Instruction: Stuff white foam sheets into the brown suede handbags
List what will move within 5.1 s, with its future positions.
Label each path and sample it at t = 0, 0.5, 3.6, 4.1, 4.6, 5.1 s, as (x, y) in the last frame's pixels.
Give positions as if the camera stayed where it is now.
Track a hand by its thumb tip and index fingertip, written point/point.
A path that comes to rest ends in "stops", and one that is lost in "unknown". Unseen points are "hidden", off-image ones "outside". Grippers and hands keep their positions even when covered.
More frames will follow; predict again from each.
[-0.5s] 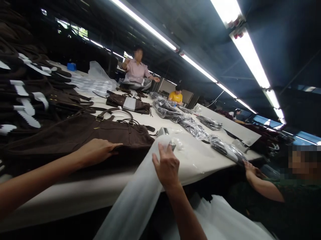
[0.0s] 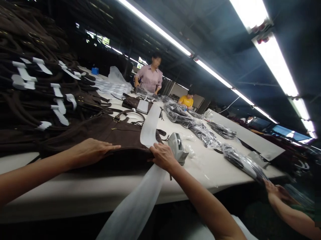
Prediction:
brown suede handbag: (103, 141) (106, 148) (110, 149) (104, 157) (101, 155) (97, 153)
white foam strip: (149, 177) (148, 170) (104, 211) (118, 196) (130, 164) (127, 158)
left hand: (107, 151)/(118, 146) (96, 166)/(117, 161) (111, 166)/(128, 163) (116, 183)/(117, 173) unknown
right hand: (149, 160)/(152, 153) (152, 166)/(146, 153) (115, 220)/(128, 186) (130, 187)/(125, 178) (134, 153)/(140, 161) (130, 146)/(133, 150)

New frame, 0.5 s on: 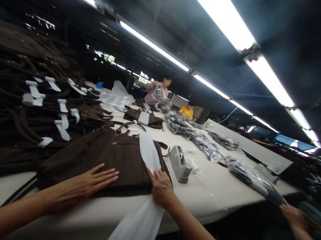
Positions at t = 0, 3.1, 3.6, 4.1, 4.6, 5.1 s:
brown suede handbag: (108, 162) (112, 165) (104, 174) (101, 172) (96, 169) (111, 167)
white foam strip: (150, 187) (101, 239) (118, 221) (131, 180) (128, 173) (127, 170)
left hand: (96, 183)/(118, 178) (111, 183)/(129, 179) (116, 203)/(118, 191) unknown
right hand: (154, 183)/(148, 168) outside/(129, 207) (133, 211)/(127, 200) (137, 168)/(142, 178) (132, 160)/(135, 164) (142, 134)/(140, 138)

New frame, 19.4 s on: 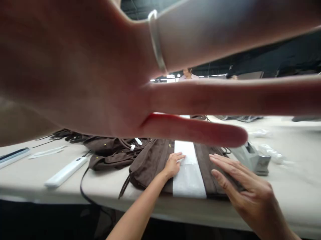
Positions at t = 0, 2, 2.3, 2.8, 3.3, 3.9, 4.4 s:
left hand: (181, 162)/(185, 157) (179, 160)/(179, 156) (174, 163)/(179, 156) (175, 164)/(180, 157) (179, 158)/(179, 156) stops

